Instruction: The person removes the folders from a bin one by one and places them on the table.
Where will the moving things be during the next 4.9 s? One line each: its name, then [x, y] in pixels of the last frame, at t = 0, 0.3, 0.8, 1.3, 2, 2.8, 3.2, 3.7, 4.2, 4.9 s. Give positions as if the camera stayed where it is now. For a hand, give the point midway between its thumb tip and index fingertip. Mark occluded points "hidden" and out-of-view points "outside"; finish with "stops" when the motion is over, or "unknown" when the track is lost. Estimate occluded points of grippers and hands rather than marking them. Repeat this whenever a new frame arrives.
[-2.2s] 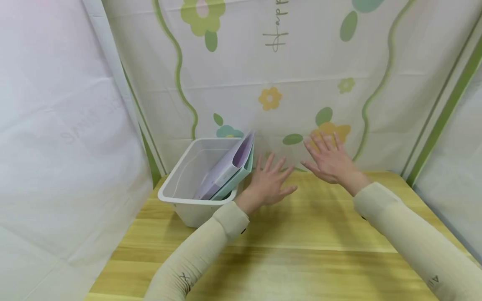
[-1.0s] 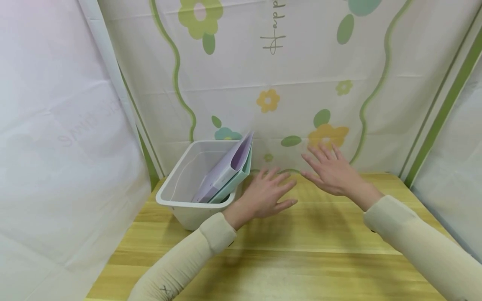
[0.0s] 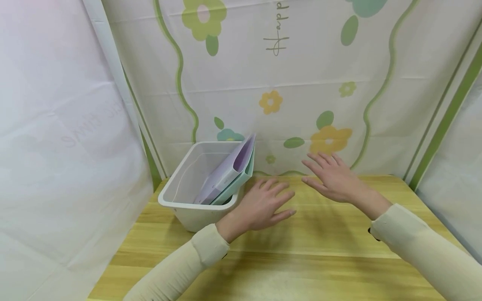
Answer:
left hand: [295, 204] [293, 207] [287, 211] [283, 212] [272, 209] [258, 211] [248, 210] [224, 203] [203, 200] [193, 206]
right hand: [305, 171] [304, 171] [302, 172] [297, 172] [290, 171] [283, 169] [277, 168] [270, 169] [263, 171] [246, 180]

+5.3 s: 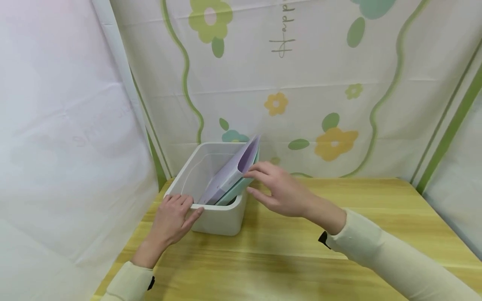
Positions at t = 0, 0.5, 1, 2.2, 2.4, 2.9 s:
purple folder: [228, 172] [228, 172] [225, 173] [217, 162] [218, 162] [213, 164]
right hand: [245, 186] [241, 186] [234, 175] [213, 163] [215, 161] [207, 162]

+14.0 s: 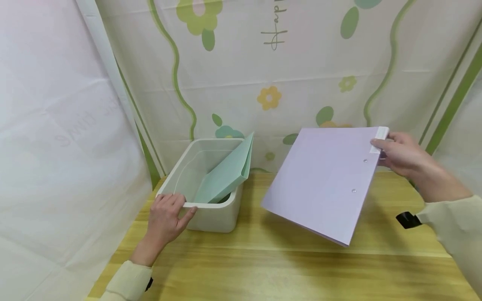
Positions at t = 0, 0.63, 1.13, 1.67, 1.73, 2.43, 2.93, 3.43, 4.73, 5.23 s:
purple folder: hidden hidden [306, 192] [300, 196] [299, 197] [288, 202] [284, 203] [282, 206] [281, 210] [281, 211]

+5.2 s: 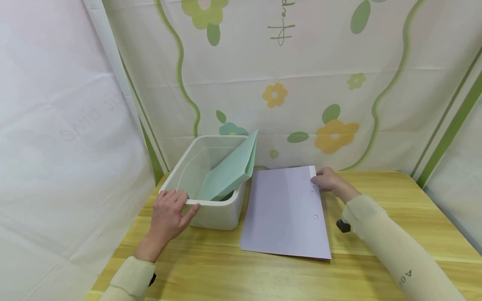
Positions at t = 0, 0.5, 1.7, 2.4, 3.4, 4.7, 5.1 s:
right hand: [315, 182] [317, 178] [316, 186] [311, 187] [293, 185] [266, 180] [258, 179]

